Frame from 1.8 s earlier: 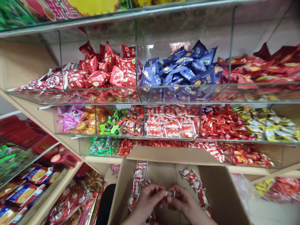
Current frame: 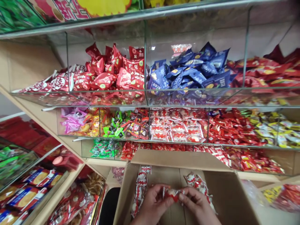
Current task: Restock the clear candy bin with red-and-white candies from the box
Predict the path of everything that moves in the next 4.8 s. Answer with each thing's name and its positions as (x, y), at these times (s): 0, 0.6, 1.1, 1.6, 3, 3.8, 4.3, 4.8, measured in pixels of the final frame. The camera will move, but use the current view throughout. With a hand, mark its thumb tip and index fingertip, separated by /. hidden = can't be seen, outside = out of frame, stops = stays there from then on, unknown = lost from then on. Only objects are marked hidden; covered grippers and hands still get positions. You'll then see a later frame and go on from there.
red-and-white wrapped candy: (172, 195) (176, 178) (177, 191) (176, 169) hidden hidden hidden hidden
left hand: (174, 199)/(170, 189) (170, 173)/(173, 177) (176, 184)/(176, 177) (167, 176)/(168, 179) (181, 223)/(184, 219) unknown
right hand: (180, 195)/(180, 201) (187, 185)/(192, 177) (186, 192)/(185, 186) (183, 181)/(177, 171) unknown

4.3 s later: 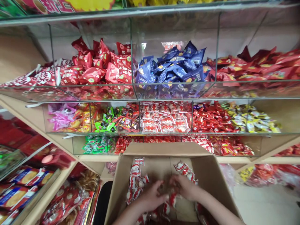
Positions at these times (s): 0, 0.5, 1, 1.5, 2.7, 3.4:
red-and-white wrapped candy: hidden (167, 169) (171, 169) (169, 170) (167, 164) (160, 120)
left hand: (166, 194)/(165, 181) (167, 171)/(165, 165) (173, 175)/(169, 161) (173, 179)/(169, 165) (169, 167)/(161, 155) (157, 169)/(157, 166)

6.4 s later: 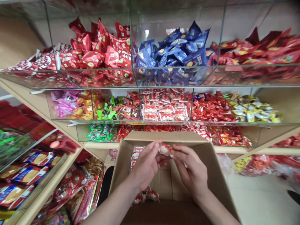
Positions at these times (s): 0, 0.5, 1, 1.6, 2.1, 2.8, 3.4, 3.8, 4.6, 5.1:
red-and-white wrapped candy: (165, 150) (162, 148) (157, 160) (152, 156) (169, 103) hidden hidden hidden hidden hidden
red-and-white wrapped candy: hidden hidden hidden hidden hidden hidden hidden hidden (163, 169) (169, 160)
left hand: (160, 145)/(164, 141) (162, 147)/(161, 139) (155, 158)/(154, 153) (152, 155)/(146, 153) (160, 159)/(159, 159) (167, 188)/(170, 184) unknown
right hand: (176, 158)/(171, 153) (170, 154)/(170, 155) (164, 161)/(164, 156) (155, 169)/(154, 158) (173, 111)/(174, 111) (167, 93)/(169, 94) (162, 92)/(166, 93) (173, 165)/(169, 165) (169, 173)/(164, 165) (173, 156)/(175, 155)

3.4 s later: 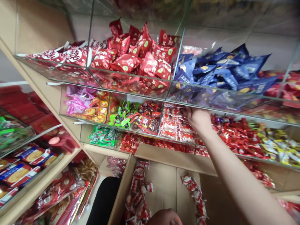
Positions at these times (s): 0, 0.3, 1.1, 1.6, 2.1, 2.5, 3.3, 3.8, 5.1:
red-and-white wrapped candy: hidden hidden (172, 196) (188, 192) (183, 192) (182, 184) (178, 200) (174, 197) hidden
right hand: (188, 107)/(190, 108) (187, 196)/(182, 195) (178, 203)/(174, 191) (194, 188)/(193, 185) (190, 194)/(187, 191) (190, 196)/(189, 192) (182, 202)/(182, 187) (186, 208)/(177, 203) (194, 106)/(201, 107)

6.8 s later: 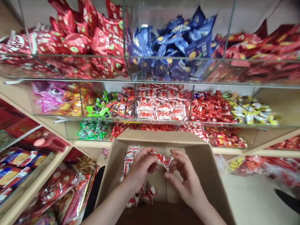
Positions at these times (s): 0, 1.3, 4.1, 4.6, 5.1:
left hand: (159, 157)/(157, 151) (162, 188)/(163, 183) unknown
right hand: (169, 171)/(170, 157) (177, 87)/(174, 85) unknown

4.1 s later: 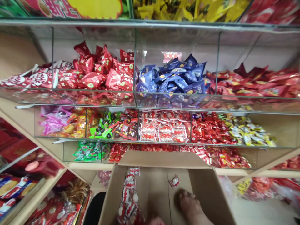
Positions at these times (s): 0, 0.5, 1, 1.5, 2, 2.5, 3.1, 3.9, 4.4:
red-and-white wrapped candy: hidden hidden hidden (165, 201) (168, 186) (169, 195) (172, 182) (184, 136) (156, 155)

